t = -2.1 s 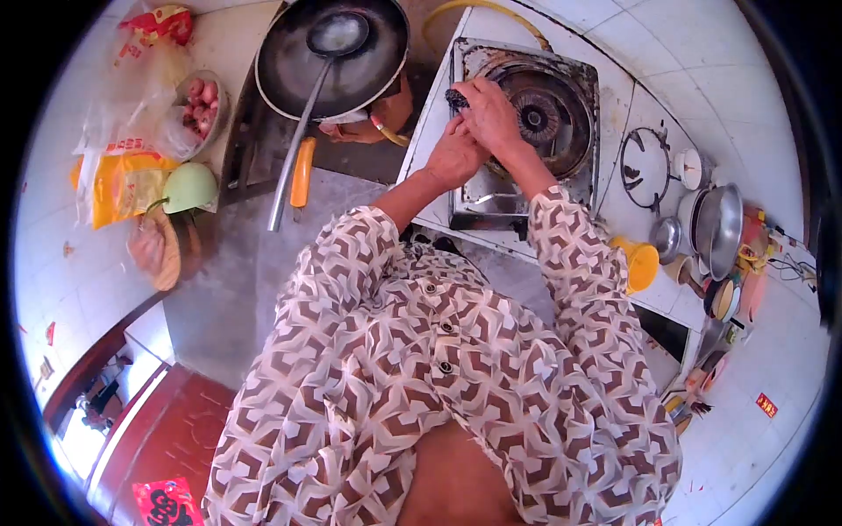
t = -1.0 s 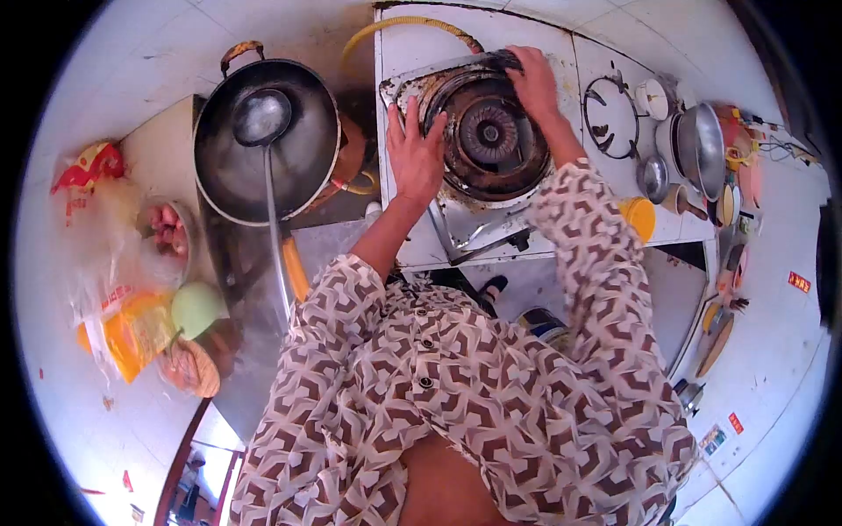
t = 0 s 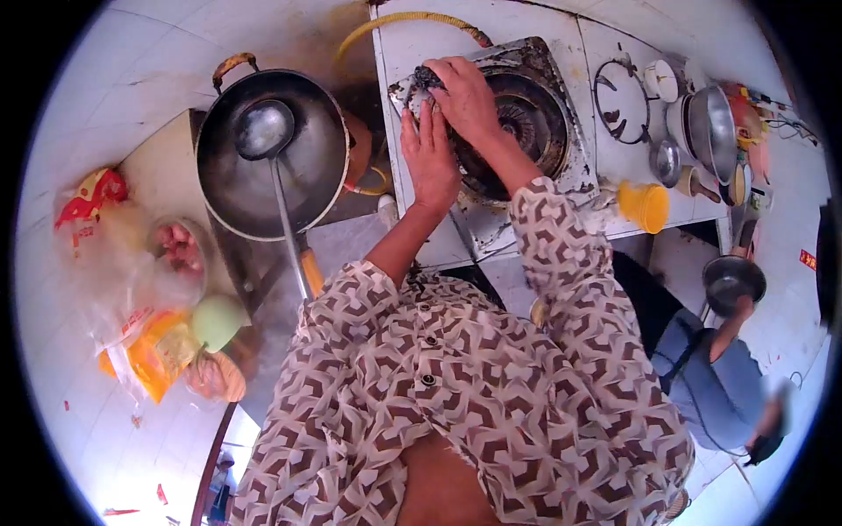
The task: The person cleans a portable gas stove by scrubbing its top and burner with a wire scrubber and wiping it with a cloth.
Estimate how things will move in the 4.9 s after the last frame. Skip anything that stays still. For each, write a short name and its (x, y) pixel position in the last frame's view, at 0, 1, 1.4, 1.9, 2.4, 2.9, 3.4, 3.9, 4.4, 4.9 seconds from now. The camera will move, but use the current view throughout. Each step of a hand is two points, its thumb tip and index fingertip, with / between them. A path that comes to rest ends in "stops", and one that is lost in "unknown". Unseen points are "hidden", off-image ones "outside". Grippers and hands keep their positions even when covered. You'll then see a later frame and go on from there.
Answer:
dark wire scrubber: (426, 79) (447, 70) (475, 60) (428, 88) (506, 42) (411, 50) (436, 37) (424, 49) (463, 66) (446, 44)
portable gas stove: (495, 141) (495, 143) (494, 144) (496, 145) (472, 142) (429, 141) (418, 141) stops
left hand: (445, 142)/(437, 111) (445, 144)/(438, 112) (449, 145)/(441, 111) (449, 145)/(440, 115) (424, 118)/(410, 84) (374, 117)/(365, 87) (362, 118)/(354, 88) stops
right hand: (436, 85)/(436, 61) (453, 80)/(455, 57) (474, 69)/(480, 49) (427, 97)/(429, 75) (499, 48)/(503, 27) (417, 51)/(415, 45) (439, 44)/(437, 25) (429, 48)/(416, 35) (465, 70)/(450, 56) (452, 49)/(449, 37)

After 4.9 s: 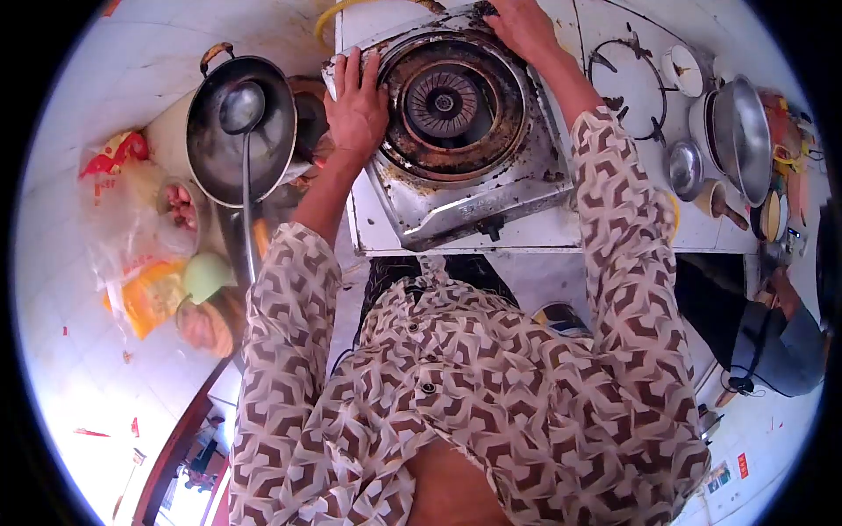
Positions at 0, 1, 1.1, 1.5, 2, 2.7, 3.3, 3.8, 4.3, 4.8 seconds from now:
dark wire scrubber: (488, 12) (501, 22) (514, 58) (511, 42) (513, 40) (498, 26) (562, 123) (545, 79) (537, 70) (514, 36)
right hand: (494, 19)/(492, 5) (506, 41)/(497, 24) (521, 62)/(508, 40) (515, 39)/(511, 30) (524, 46)/(510, 29) (503, 26)/(496, 17) (559, 138)/(563, 108) (536, 97)/(526, 77) (538, 87)/(523, 73) (520, 56)/(506, 43)

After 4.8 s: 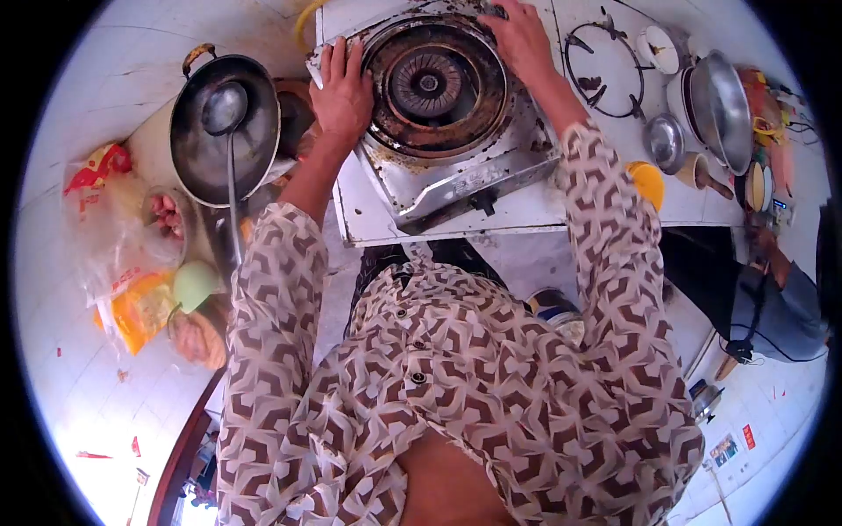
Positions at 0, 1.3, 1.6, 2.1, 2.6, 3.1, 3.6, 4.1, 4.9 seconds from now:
dark wire scrubber: (493, 13) outside outside outside outside outside (397, 12) (411, 8) (371, 35)
left hand: (367, 72)/(361, 42) (367, 73)/(361, 42) (368, 75)/(361, 45) (369, 74)/(362, 43) (370, 74)/(362, 43) (369, 74)/(363, 43) (371, 75)/(362, 46) (353, 75)/(337, 49) (371, 79)/(332, 50)
right hand: (500, 32)/(485, 20) outside (464, 5)/outside (437, 2)/outside outside (429, 9)/(424, 5) (408, 19)/(414, 18) (411, 14)/(412, 5) (372, 47)/(366, 35)

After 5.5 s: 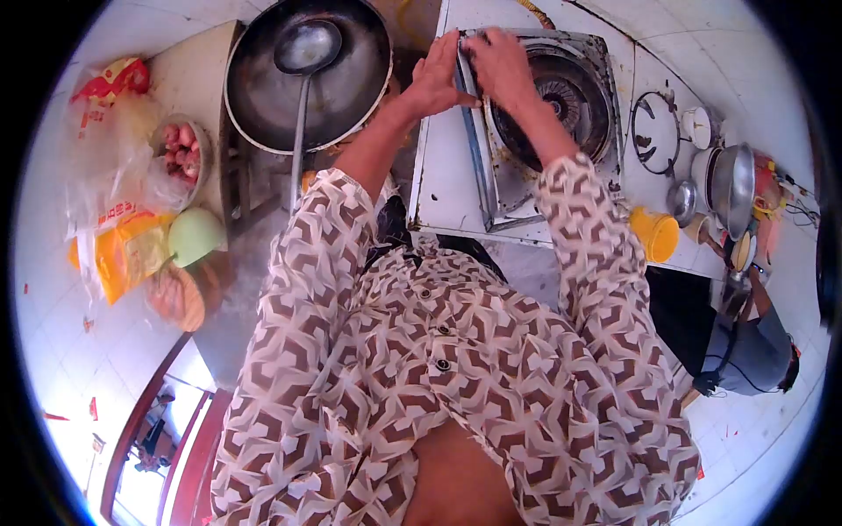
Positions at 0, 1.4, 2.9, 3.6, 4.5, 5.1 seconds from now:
dark wire scrubber: (475, 39) (494, 127) (463, 100) (458, 27) (608, 175) (506, 177)
portable gas stove: (542, 121) (546, 122) (527, 118) (538, 120) (544, 125) (517, 109)
left hand: (474, 103)/(452, 32) (469, 105)/(458, 33) (513, 193)/(478, 143) (528, 211)/(502, 151) (507, 207)/(496, 150) (475, 182)/(462, 135)
right hand: (476, 56)/(466, 47) (493, 140)/(484, 126) (470, 123)/(454, 104) (463, 36)/(455, 17) (602, 187)/(606, 173) (505, 194)/(501, 178)

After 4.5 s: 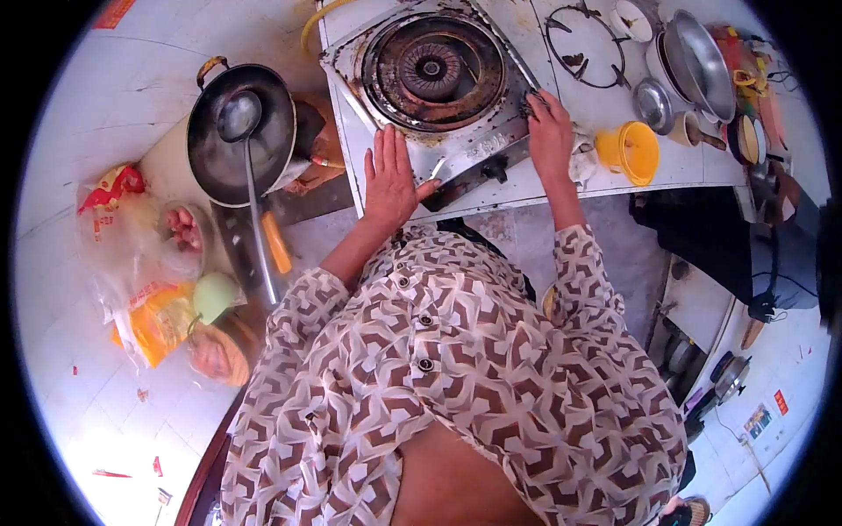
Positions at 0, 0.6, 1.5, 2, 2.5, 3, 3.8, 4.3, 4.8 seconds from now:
dark wire scrubber: (531, 104) (414, 152) (416, 159) (430, 141) (424, 126) (448, 148) (527, 102) (477, 105) (514, 93)
portable gas stove: (434, 87) (405, 86) (437, 84) (453, 82) (457, 87) (470, 84) (472, 86) (450, 88) (426, 90)
left hand: (437, 182)/(396, 132) (397, 171)/(364, 133) (398, 161)/(405, 126) (410, 172)/(418, 136) (422, 179)/(425, 162) (425, 157)/(420, 125) (467, 176)/(479, 137) unknown
right hand: (531, 120)/(528, 103) (420, 169)/(408, 155) (423, 173)/(412, 157) (438, 153)/(428, 127) (434, 136)/(425, 117) (454, 163)/(448, 141) (515, 115)/(519, 107) (467, 121)/(471, 108) (510, 102)/(518, 90)

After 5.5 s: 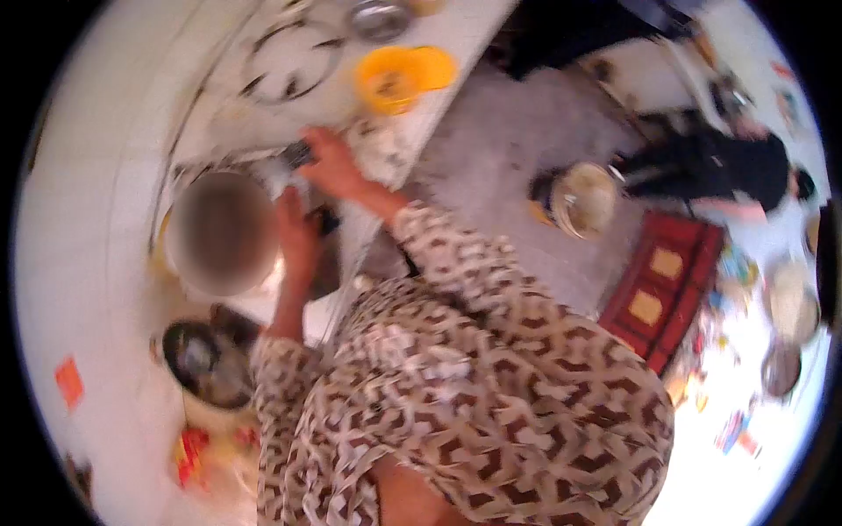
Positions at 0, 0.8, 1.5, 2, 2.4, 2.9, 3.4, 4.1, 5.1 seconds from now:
dark wire scrubber: (299, 154) (287, 202) (283, 194) (263, 174) (243, 169) (211, 169) (216, 168) (176, 181) (191, 271)
left hand: (311, 217)/(292, 188) (321, 252)/(296, 232) (320, 247)/(296, 226) (327, 251)/(301, 227) (329, 251)/(299, 226) (330, 257)/(297, 229) (329, 257)/(296, 230) (329, 259)/(301, 231) (326, 255)/(306, 233)
right hand: (300, 171)/(302, 137) (294, 207)/(286, 203) (285, 196)/(279, 192) (271, 179)/(261, 176) (252, 170)/(238, 169) (216, 162)/(201, 168) (221, 166)/(205, 168) (175, 177)/(167, 176) (195, 270)/(184, 269)

